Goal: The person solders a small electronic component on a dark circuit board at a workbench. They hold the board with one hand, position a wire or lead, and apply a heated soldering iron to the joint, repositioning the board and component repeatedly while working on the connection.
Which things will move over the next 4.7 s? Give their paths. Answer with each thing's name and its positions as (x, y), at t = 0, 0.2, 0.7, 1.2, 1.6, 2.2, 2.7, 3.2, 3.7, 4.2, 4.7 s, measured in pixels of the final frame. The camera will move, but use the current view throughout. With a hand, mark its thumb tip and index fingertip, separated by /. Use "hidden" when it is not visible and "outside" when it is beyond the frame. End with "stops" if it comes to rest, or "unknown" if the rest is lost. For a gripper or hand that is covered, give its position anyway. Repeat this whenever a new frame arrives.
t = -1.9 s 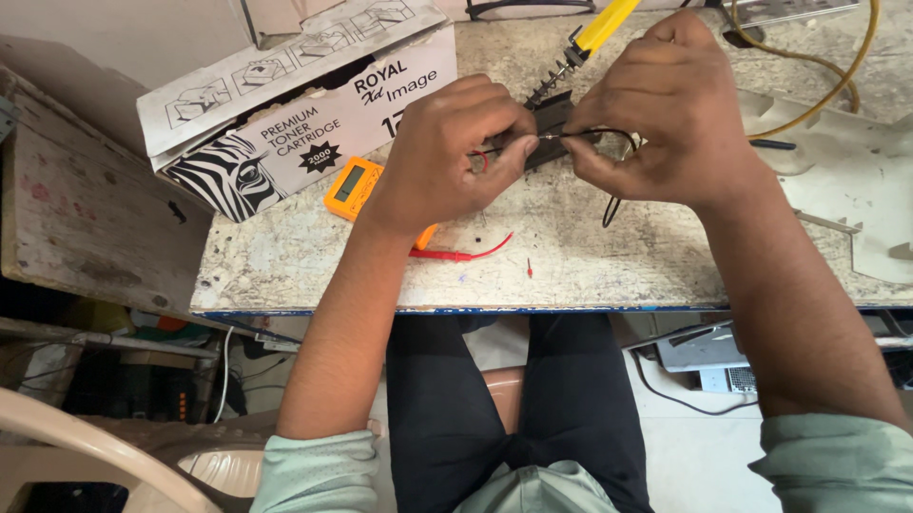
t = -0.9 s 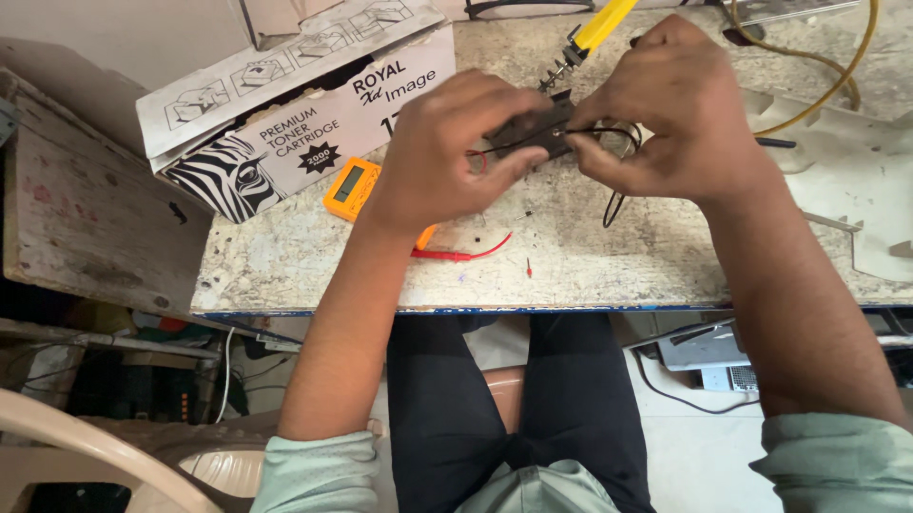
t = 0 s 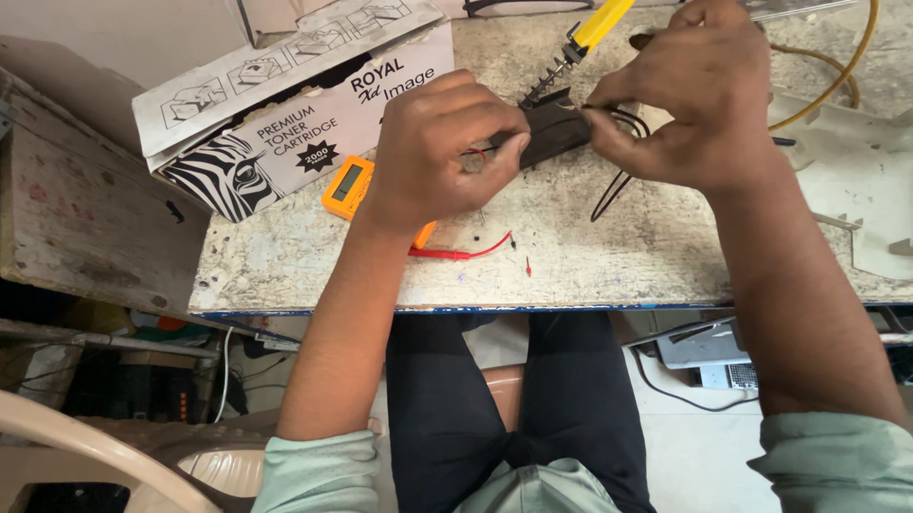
black test lead wire: (642, 135) (634, 137) (626, 144) (618, 148) (633, 138) (617, 140) (587, 184) (619, 193) (611, 171) (608, 185) (603, 193)
left hand: (522, 139)/(518, 130) (539, 145)/(534, 108) (534, 143)/(531, 129) (527, 144)/(526, 132) (508, 123)/(504, 118) (554, 160)/(544, 111) (567, 167)/(569, 150) (568, 151)/(570, 119) (543, 175)/(539, 174) (521, 230)/(515, 218) (521, 232)/(518, 217)
right hand: (589, 102)/(602, 102) (586, 117)/(594, 110) (577, 127)/(585, 130) (576, 123)/(588, 138) (592, 117)/(605, 122) (559, 137)/(575, 127) (555, 115)/(571, 107) (568, 131)/(581, 119) outside/(654, 7) unknown

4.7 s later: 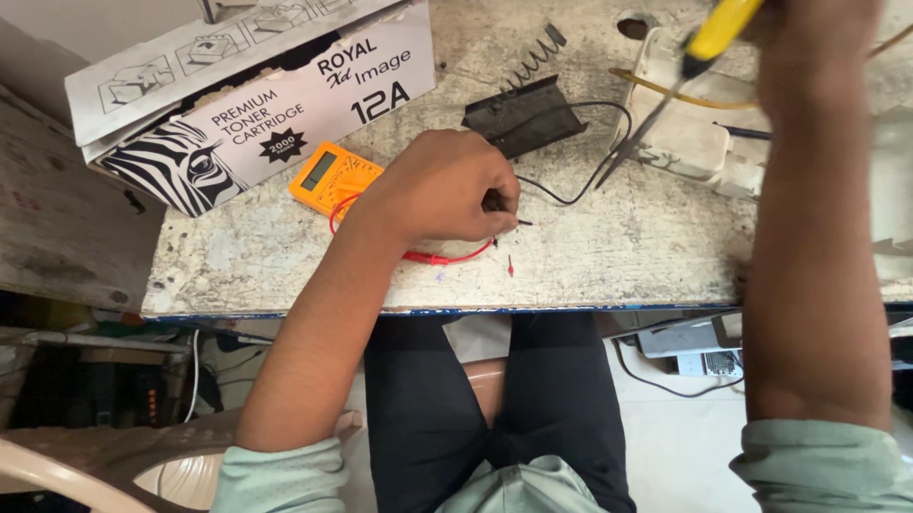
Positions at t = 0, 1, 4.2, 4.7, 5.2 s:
left hand: (504, 225)/(502, 209) (506, 224)/(502, 209) (486, 220)/(486, 207) (493, 217)/(491, 204) (505, 219)/(506, 202)

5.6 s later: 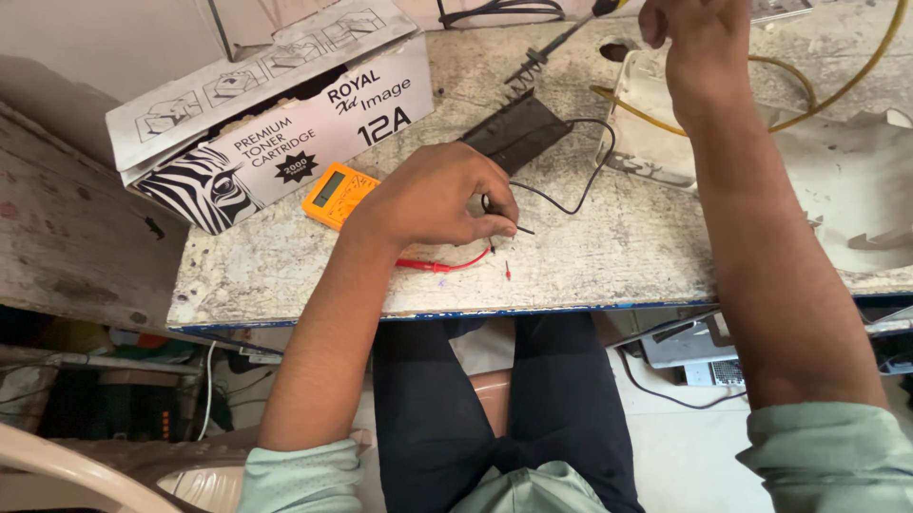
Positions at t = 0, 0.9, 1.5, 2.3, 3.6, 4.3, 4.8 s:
yellow soldering iron: (602, 9) (653, 22) stops
black test lead wire: (588, 191) (600, 216) (553, 263) (541, 253) (525, 248) stops
black soldering iron stand with coil: (516, 134) (538, 158) (522, 166) stops
left hand: (507, 236)/(506, 220) (513, 191)/(521, 169) (511, 144)/(518, 125) (524, 145)/(514, 91) (539, 168)/(521, 119) (531, 155)/(492, 113) (521, 152)/(515, 141)
right hand: outside/(654, 9) outside/(689, 9) (526, 150)/(520, 108) (576, 120)/(587, 108) (544, 152)/(553, 136) stops

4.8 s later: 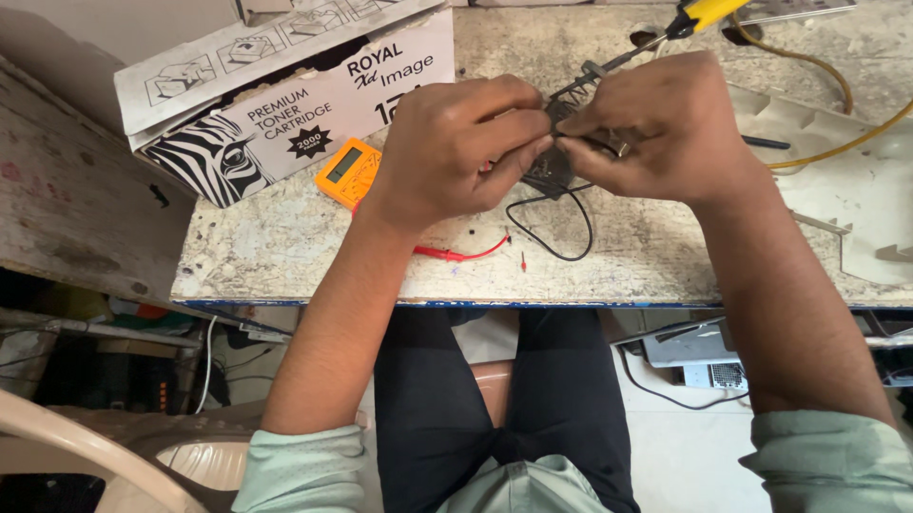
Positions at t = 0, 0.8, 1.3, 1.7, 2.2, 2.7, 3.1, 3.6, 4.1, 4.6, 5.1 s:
black test lead wire: (536, 239) (515, 266) (503, 257) (503, 258) (504, 256) (513, 235) stops
black probe handle: (765, 143) (765, 143) (765, 143) (765, 143) (738, 88) hidden hidden hidden hidden hidden hidden
left hand: (543, 140)/(537, 129) (556, 191)/(543, 113) (548, 125)/(548, 116) (548, 121)/(541, 111) (549, 118)/(537, 117) (545, 159)/(514, 166) stops
right hand: (562, 146)/(575, 131) (545, 152)/(551, 130) (759, 91)/(787, 99) (769, 133)/(748, 102) (745, 104)/(751, 80) (664, 55)/outside (682, 39)/outside (672, 48)/outside (675, 43)/outside (651, 55)/outside (660, 55)/outside

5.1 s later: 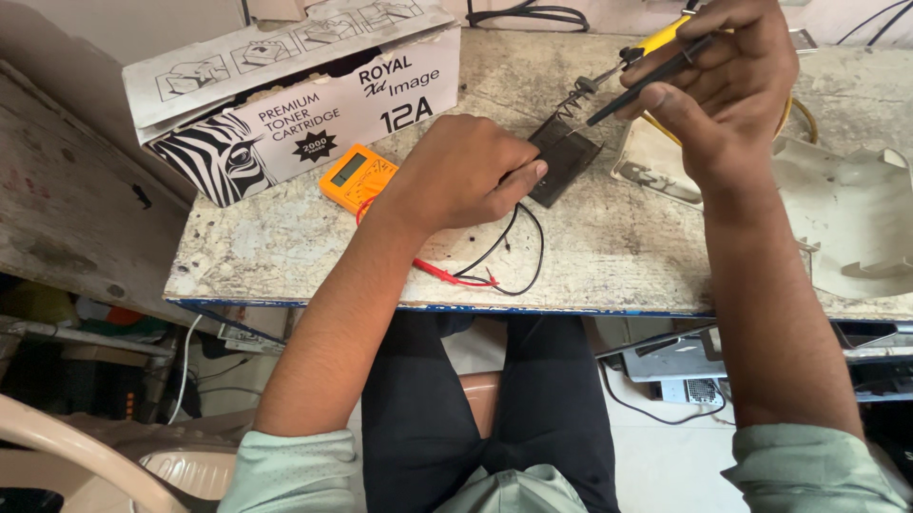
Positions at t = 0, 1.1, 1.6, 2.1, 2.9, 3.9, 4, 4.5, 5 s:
black test lead wire: (502, 242) (494, 231) (468, 227) (461, 224) (445, 262) (460, 243) (460, 240) (443, 245) (461, 247)
black probe handle: (646, 81) (626, 90) (625, 90) (620, 90) (637, 34) (611, 115) (583, 97) (630, 68) (574, 103)
left hand: (538, 170)/(506, 183) (532, 153)/(503, 169) (534, 146)/(525, 143) (537, 118)/(534, 107) (507, 241)/(492, 217) (509, 140)/(490, 144) (518, 149)/(499, 149) (510, 152)/(488, 144) (547, 168)/(538, 138)
right hand: (647, 82)/(697, 30) (634, 90)/(648, 80) (635, 88)/(644, 83) (628, 86)/(638, 80) (639, 72)/(632, 69) (566, 176)/(566, 137) (557, 180)/(555, 130) (597, 122)/(606, 107) (553, 156)/(561, 138)

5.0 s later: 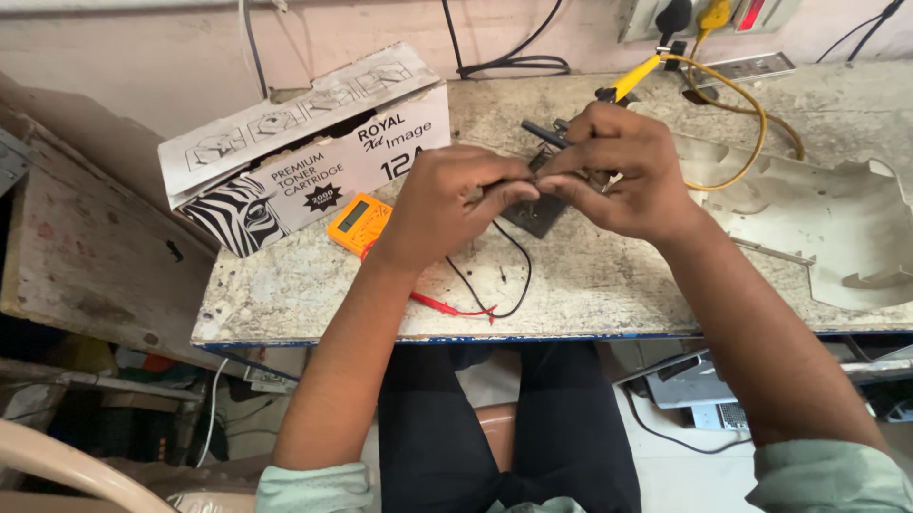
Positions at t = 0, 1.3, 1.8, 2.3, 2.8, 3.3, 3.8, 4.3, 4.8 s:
black probe handle: (556, 140) (602, 148) (600, 150) (591, 155) (590, 144) (584, 147) (580, 148) (568, 159) (566, 147)
left hand: (540, 200)/(529, 172) (519, 170)/(511, 161) (519, 170)/(510, 161) (521, 174)/(512, 167) (531, 175)/(524, 153) (535, 180)/(522, 157) (535, 188)/(525, 154) (541, 199)/(535, 151) (497, 186)/(498, 158)
right hand: (546, 188)/(552, 171) (590, 159)/(599, 147) (587, 165)/(594, 150) (578, 168)/(583, 151) (577, 156)/(590, 138) (575, 161)/(588, 144) (568, 164)/(581, 144) (559, 171)/(568, 151) (562, 157)/(571, 141)

